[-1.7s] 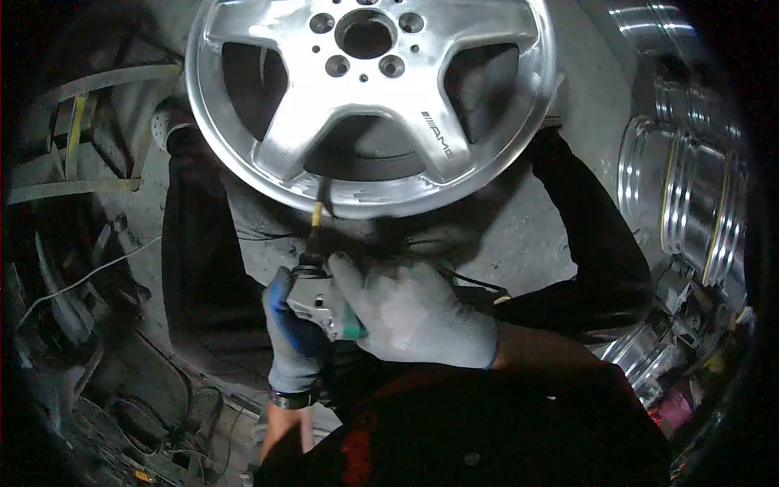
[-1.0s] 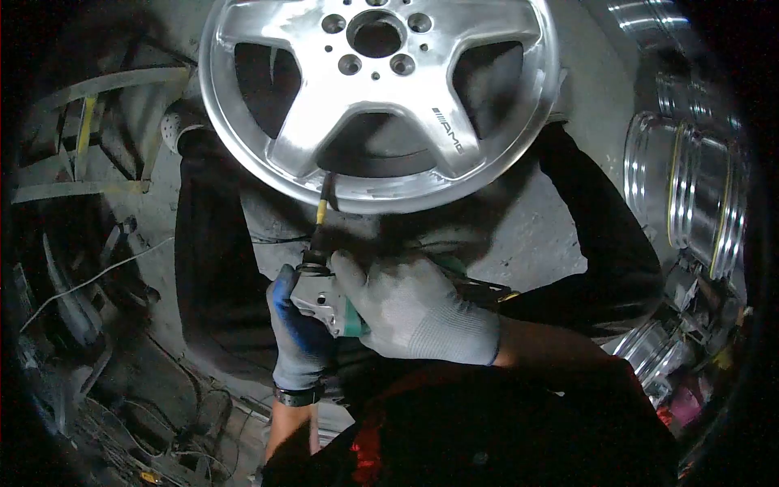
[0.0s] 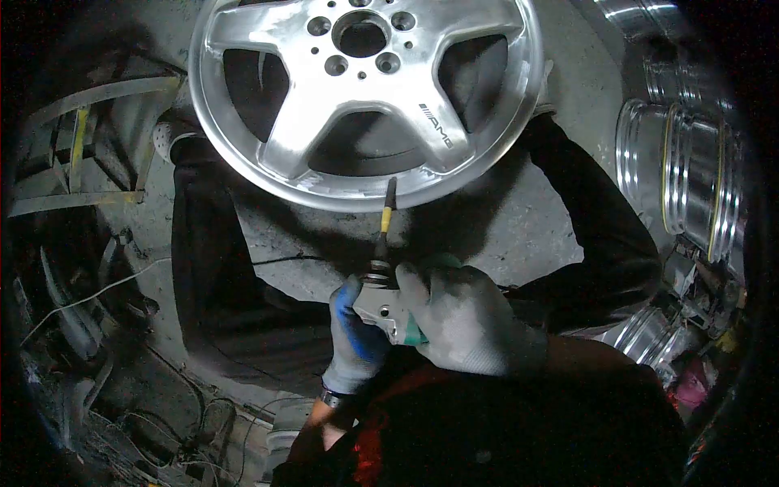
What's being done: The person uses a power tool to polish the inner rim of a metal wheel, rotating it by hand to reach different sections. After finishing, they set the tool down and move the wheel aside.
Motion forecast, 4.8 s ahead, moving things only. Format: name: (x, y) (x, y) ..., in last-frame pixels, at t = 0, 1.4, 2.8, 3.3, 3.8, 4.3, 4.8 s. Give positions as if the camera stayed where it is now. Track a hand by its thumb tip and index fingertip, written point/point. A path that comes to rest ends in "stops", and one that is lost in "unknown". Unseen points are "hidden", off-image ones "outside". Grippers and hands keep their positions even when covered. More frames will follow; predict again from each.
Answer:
green and silver angle grinder with polishing bit: (396, 313) (372, 316) (400, 314) (398, 318) (431, 309) (357, 317) (359, 313)
left hand: (342, 279)/(376, 268) (324, 288)/(364, 268) (348, 284)/(388, 265) (346, 288)/(384, 274) (382, 282)/(419, 265) (313, 292)/(353, 270) (309, 284)/(342, 266)
right hand: (420, 321)/(403, 264) (405, 327)/(384, 280) (424, 332)/(409, 273) (419, 325)/(404, 279) (454, 325)/(442, 272) (394, 324)/(371, 276) (390, 323)/(371, 271)

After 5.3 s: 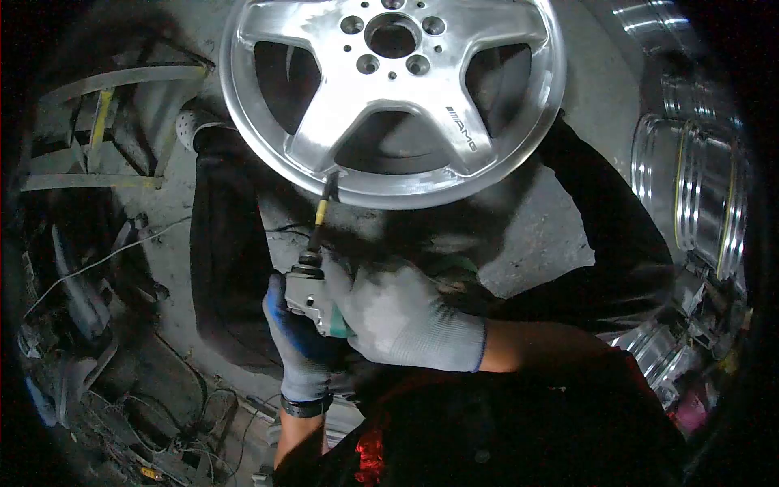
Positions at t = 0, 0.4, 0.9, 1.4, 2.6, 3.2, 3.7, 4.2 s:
green and silver angle grinder with polishing bit: (324, 304) (314, 304) (309, 301) (302, 296) (280, 295) (282, 281) (296, 269) (305, 268)
left hand: (276, 278)/(315, 254) (263, 277)/(303, 253) (261, 275)/(303, 251) (260, 276)/(292, 250) (232, 272)/(259, 246) (234, 254)/(268, 230) (250, 248)/(275, 226) (260, 246)/(287, 224)
right hand: (360, 318)/(342, 255) (349, 315)/(331, 252) (346, 316)/(331, 254) (337, 316)/(318, 249) (307, 320)/(298, 241) (312, 313)/(308, 231) (331, 296)/(327, 233) (339, 290)/(340, 230)

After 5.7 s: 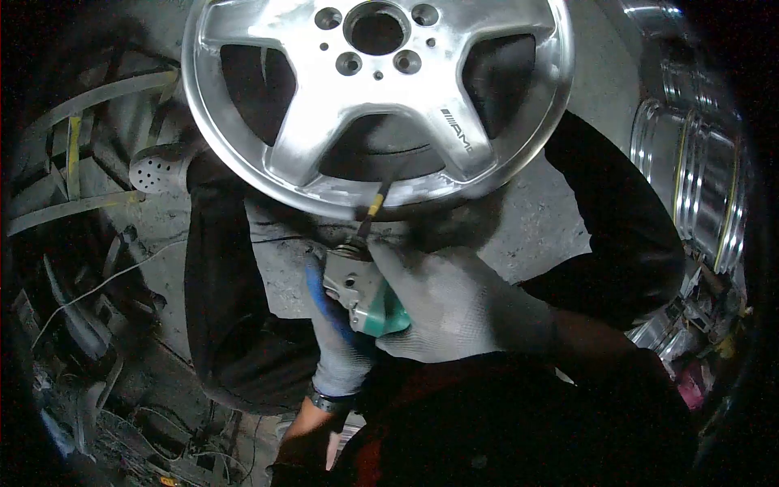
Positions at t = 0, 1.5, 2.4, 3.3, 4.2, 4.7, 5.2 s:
green and silver angle grinder with polishing bit: (366, 296) (291, 317) (356, 325) (351, 324) (357, 325) (368, 321) (300, 324)
left hand: (362, 286)/(319, 244) (245, 295)/(276, 266) (308, 303)/(322, 273) (320, 310)/(310, 277) (308, 315)/(319, 277) (330, 306)/(324, 274) (253, 310)/(274, 275)
right hand: (396, 330)/(388, 248) (324, 340)/(304, 272) (378, 358)/(367, 290) (378, 354)/(366, 289) (389, 356)/(372, 281) (390, 353)/(381, 279) (332, 353)/(315, 285)

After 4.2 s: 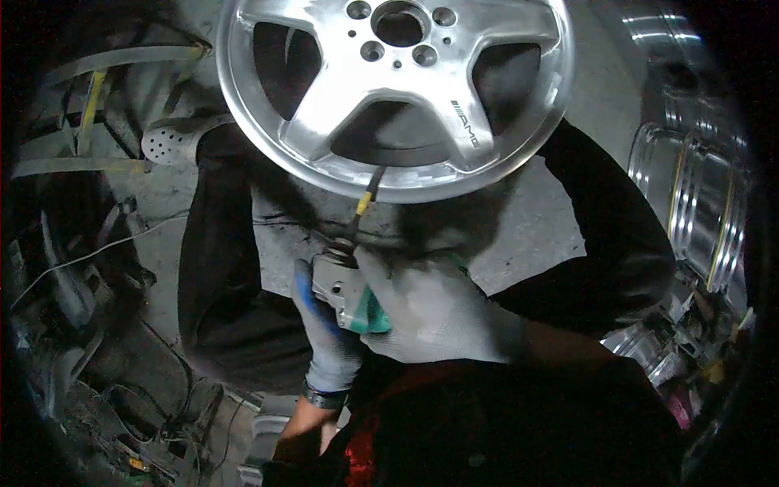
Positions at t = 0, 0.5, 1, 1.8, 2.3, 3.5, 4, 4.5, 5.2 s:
green and silver angle grinder with polishing bit: (353, 295) (364, 294) (294, 291) (302, 296) (268, 288) (317, 289) (322, 289) (339, 295) (362, 298)
left hand: (305, 280)/(319, 247) (327, 277)/(324, 248) (248, 273)/(274, 244) (255, 273)/(285, 246) (223, 264)/(255, 237) (264, 261)/(296, 237) (277, 272)/(291, 245) (291, 278)/(298, 251) (332, 284)/(323, 252)
right hand: (383, 329)/(374, 248) (384, 327)/(383, 248) (324, 324)/(316, 249) (330, 327)/(325, 263) (297, 315)/(292, 256) (354, 319)/(343, 240) (358, 318)/(348, 242) (363, 323)/(357, 248) (384, 326)/(381, 255)

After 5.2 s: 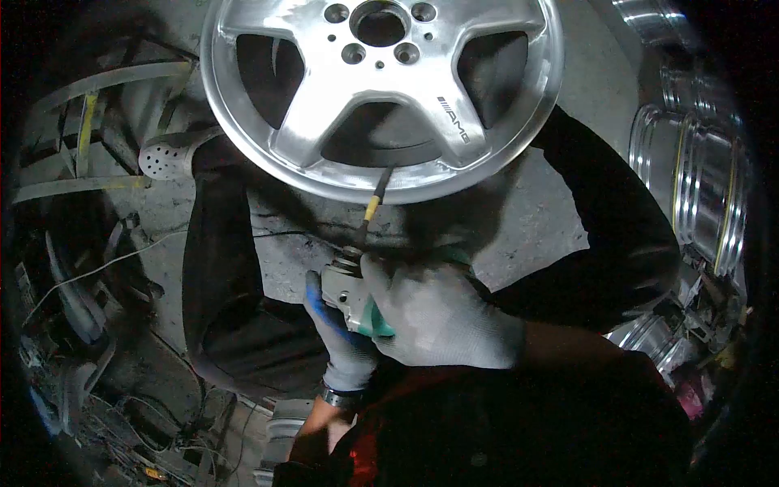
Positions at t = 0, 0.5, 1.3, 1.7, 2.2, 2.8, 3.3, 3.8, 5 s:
green and silver angle grinder with polishing bit: (359, 302) (353, 306) (407, 307) (376, 312) (385, 310) (423, 306) (349, 305) (396, 310) (430, 295)
left hand: (329, 290)/(320, 258) (300, 287)/(330, 261) (353, 288)/(384, 266) (328, 293)/(358, 266) (340, 288)/(374, 269) (367, 284)/(400, 266) (300, 289)/(334, 261) (343, 289)/(374, 273) (361, 268)/(398, 254)
right hand: (382, 329)/(374, 259) (383, 329)/(369, 264) (428, 333)/(418, 260) (416, 327)/(391, 263) (419, 328)/(396, 266) (452, 328)/(432, 256) (386, 322)/(364, 255) (428, 330)/(406, 272) (447, 328)/(434, 240)

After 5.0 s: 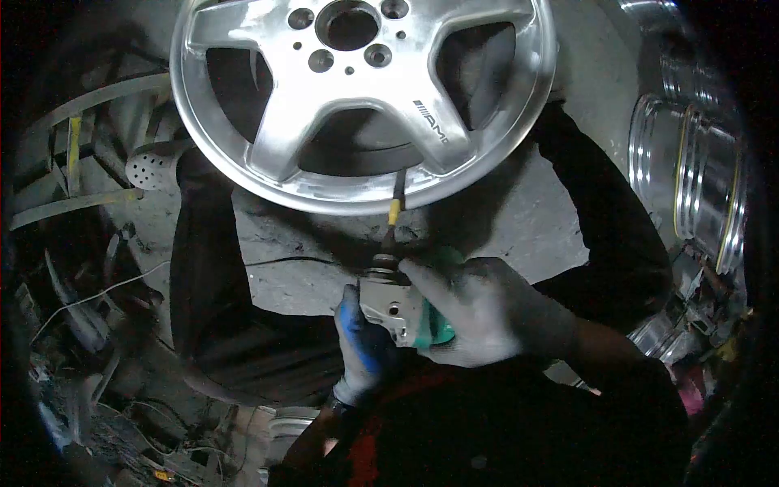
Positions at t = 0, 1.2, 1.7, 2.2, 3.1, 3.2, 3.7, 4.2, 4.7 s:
green and silver angle grinder with polishing bit: (408, 313) (338, 301) (347, 290) (389, 285) (335, 298) (330, 301) (331, 312) (370, 314) (374, 311)
left hand: (338, 286)/(377, 269) (275, 282)/(313, 256) (284, 268)/(320, 244) (339, 260)/(362, 242) (276, 276)/(314, 250) (271, 278)/(306, 252) (278, 291)/(314, 265) (313, 294)/(345, 271) (309, 286)/(343, 262)
right hand: (425, 346)/(409, 259) (370, 334)/(351, 247) (372, 322)/(356, 230) (408, 326)/(393, 228) (366, 326)/(350, 238) (357, 332)/(340, 239) (366, 333)/(346, 258) (403, 333)/(381, 264) (404, 334)/(385, 258)

